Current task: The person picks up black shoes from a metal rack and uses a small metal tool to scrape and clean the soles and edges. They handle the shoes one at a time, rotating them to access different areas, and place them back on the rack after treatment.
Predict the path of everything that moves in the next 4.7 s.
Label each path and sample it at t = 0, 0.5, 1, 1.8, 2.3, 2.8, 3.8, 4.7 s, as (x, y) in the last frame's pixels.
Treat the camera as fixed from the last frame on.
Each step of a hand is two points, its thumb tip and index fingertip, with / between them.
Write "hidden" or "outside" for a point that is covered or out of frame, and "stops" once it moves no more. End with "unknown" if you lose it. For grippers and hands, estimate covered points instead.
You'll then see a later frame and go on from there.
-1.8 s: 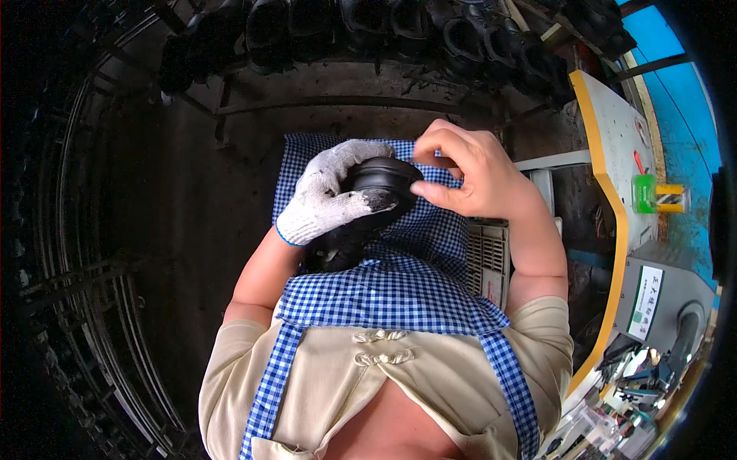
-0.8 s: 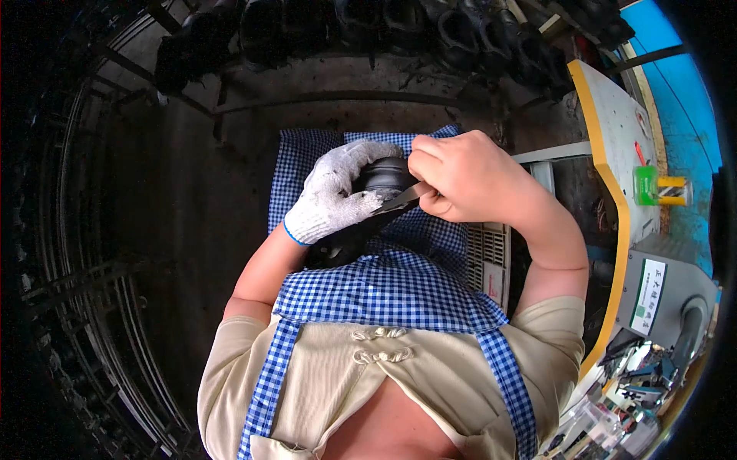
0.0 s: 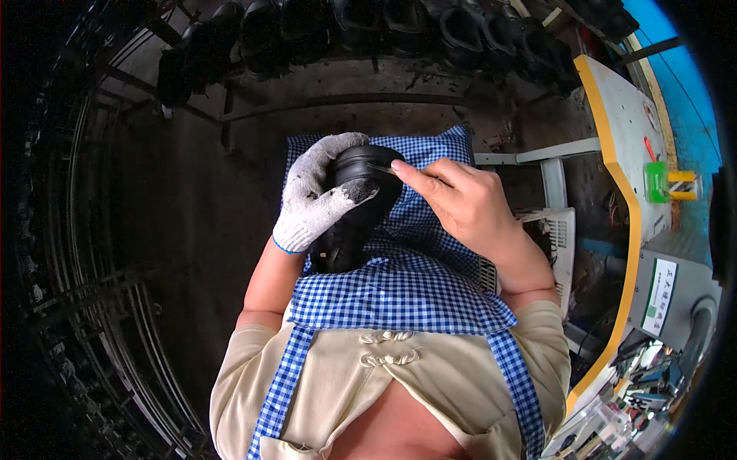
small pointed metal scraping knife: (387, 170) (382, 168) (381, 168) (391, 192) (381, 219) (388, 221) (394, 228) hidden
left hand: (372, 191)/(359, 142) (367, 192)/(355, 146) (368, 193)/(354, 145) (369, 199)/(358, 147) (383, 204)/(380, 161) (387, 206)/(383, 162) (393, 208)/(389, 165) (376, 204)/(367, 154)
right hand: (427, 191)/(395, 165) (418, 190)/(392, 167) (415, 189)/(393, 167) (413, 190)/(400, 170) (420, 188)/(421, 180) (416, 192)/(415, 177) (425, 198)/(430, 187) (427, 171)/(432, 155)

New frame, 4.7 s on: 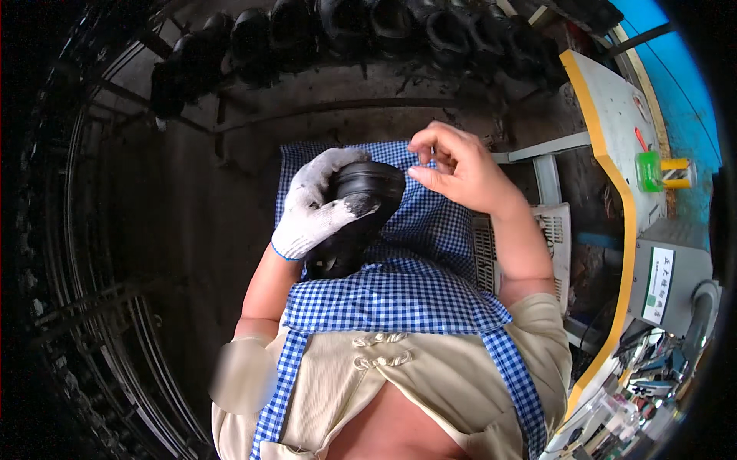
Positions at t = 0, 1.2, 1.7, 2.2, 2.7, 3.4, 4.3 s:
black leather shoe: (355, 219) (357, 197) (348, 197) stops
small pointed metal scraping knife: hidden hidden (495, 128) (488, 135) (644, 252) hidden (366, 152)
flat metal strip like a ruler: hidden (659, 185) (425, 122) (396, 129) (642, 191) hidden hidden
left hand: (366, 208)/(356, 159) (337, 166)/(331, 130) (343, 164)/(334, 129) (348, 160)/(334, 129) (327, 161)/(323, 129) (338, 160)/(328, 129) (352, 177)/(341, 138)
right hand: (415, 172)/(419, 155) (662, 211)/(661, 205) (470, 116)/(456, 111) (445, 128)/(434, 120) (647, 215)/(647, 203) (627, 164)/(631, 154) (403, 168)/(374, 150)

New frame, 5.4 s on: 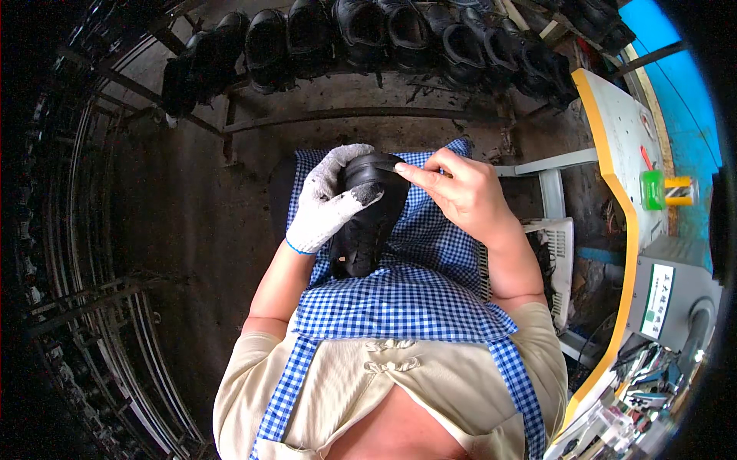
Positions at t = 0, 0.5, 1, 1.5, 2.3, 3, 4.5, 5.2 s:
black leather shoe: (368, 215) (366, 214) (366, 214) (366, 215) (368, 214) (367, 214) (390, 154) (384, 154)
small pointed metal scraping knife: (389, 169) (396, 161) (400, 169) (400, 170) (397, 162) (387, 167) (488, 169) (477, 178)
left hand: (379, 194)/(368, 153) (378, 191)/(365, 150) (374, 190)/(362, 149) (373, 190)/(362, 151) (375, 191)/(365, 150) (377, 192)/(367, 149) (291, 145)/(304, 147) (366, 178)/(362, 166)
right hand: (424, 184)/(401, 168) (431, 180)/(406, 164) (437, 187)/(416, 170) (438, 186)/(418, 171) (431, 178)/(412, 163) (427, 178)/(407, 165) (464, 186)/(454, 170) (427, 201)/(452, 137)

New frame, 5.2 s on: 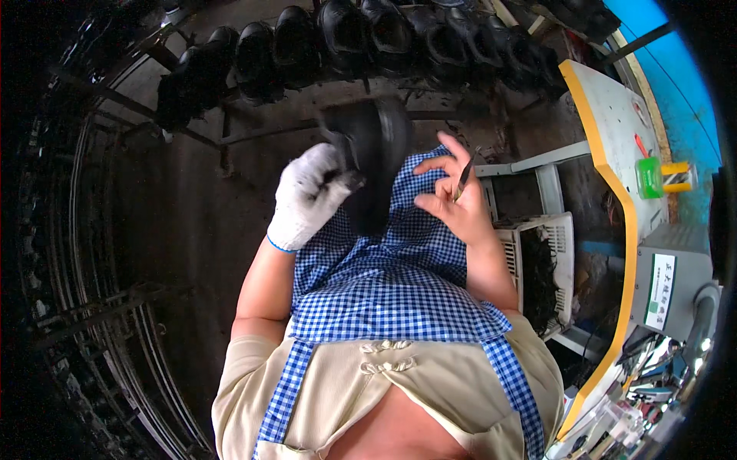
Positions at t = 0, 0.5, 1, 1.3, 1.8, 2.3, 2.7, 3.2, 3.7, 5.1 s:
black leather shoe: (371, 159) (348, 176) (329, 174) (327, 176) (329, 180) (332, 181) (335, 178) (332, 183) (332, 179) (386, 179)
small pointed metal scraping knife: (464, 177) (421, 188) (377, 200) (376, 208) (362, 193) (381, 192) (398, 184) (380, 197) (378, 177) hidden
left hand: (354, 182)/(350, 172) (327, 175)/(330, 164) (347, 225)/(357, 189) (351, 214)/(359, 192) (357, 207)/(361, 196) (357, 223)/(368, 192) (364, 211)/(369, 196) (362, 215)/(363, 198) (356, 213)/(365, 190) (337, 222)/(345, 196)
right hand: (414, 203)/(438, 137) (411, 219)/(418, 172) (381, 186)/(384, 179) (386, 191)/(385, 185) (388, 185)/(387, 178) (388, 186)/(394, 180) (395, 177)/(399, 171) (382, 186)/(377, 172) (387, 168)/(389, 164) (447, 196)/(458, 161)

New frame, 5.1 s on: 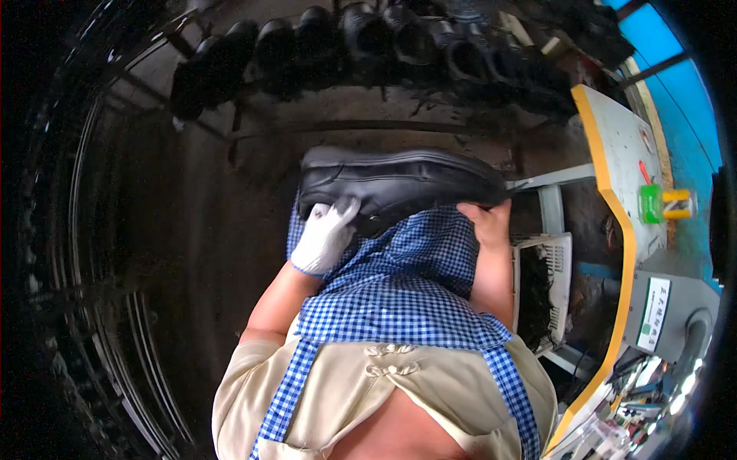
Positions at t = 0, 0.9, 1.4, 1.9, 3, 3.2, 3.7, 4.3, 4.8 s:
black leather shoe: (397, 187) (388, 130) (661, 124) (630, 63) (648, 63) hidden hidden hidden hidden
black leather shoe: hidden (613, 35) (613, 35) (613, 35) (495, 156) (410, 185) (381, 183) (386, 188) (362, 170)
small pointed metal scraping knife: hidden hidden hidden hidden (564, 161) (478, 164) (427, 200) (463, 167) (433, 162)
left hand: (345, 226)/(355, 202) (356, 143)/(394, 139) (372, 206)/(383, 197) (327, 196)/(333, 187) (379, 182)/(375, 140) (385, 185)/(394, 170) (394, 211)/(399, 184) (398, 218)/(402, 195) (387, 248)/(398, 223)
right hand: (454, 209)/(468, 175) (398, 220)/(424, 179) (613, 149)/(642, 177) (619, 78)/(624, 88) (497, 183)/(531, 131) (424, 208)/(444, 148) (417, 189)/(417, 177) (434, 183)/(428, 163) (420, 195)/(408, 174)

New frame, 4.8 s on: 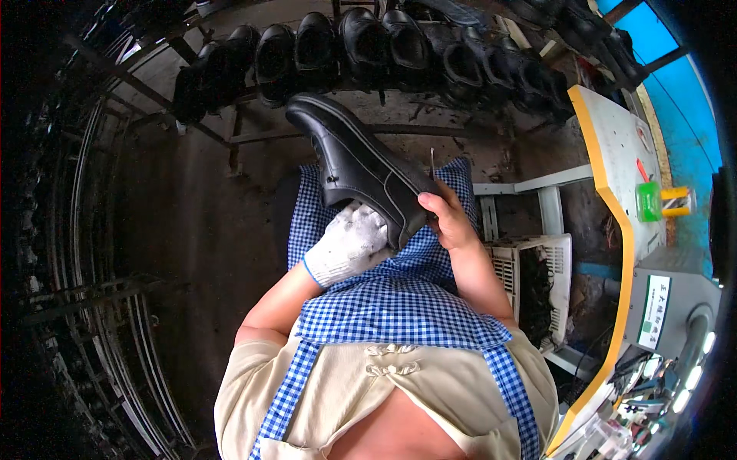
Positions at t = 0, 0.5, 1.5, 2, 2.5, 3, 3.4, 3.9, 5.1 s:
black leather shoe: (363, 170) (351, 190) (338, 216) (366, 247) (371, 241) (326, 170) (367, 160) (478, 104) hidden
small pointed metal scraping knife: (433, 163) hidden hidden (409, 250) (439, 217) (463, 190) (475, 175) hidden hidden
left hand: (387, 249)/(398, 224) (255, 167)/(256, 138) (351, 202)/(341, 141) (399, 243)/(405, 181) (398, 234)/(404, 180) (260, 120)/(267, 103) (273, 125)/(272, 110) (294, 147)/(305, 128) (339, 200)/(342, 187)
right hand: (420, 196)/(408, 176) (435, 223)/(410, 187) (418, 188)/(417, 172) (436, 223)/(439, 215) (437, 208)/(442, 202) (419, 234)/(426, 189) (430, 212)/(429, 182) (516, 202)/(530, 167) (597, 61)/(634, 83)

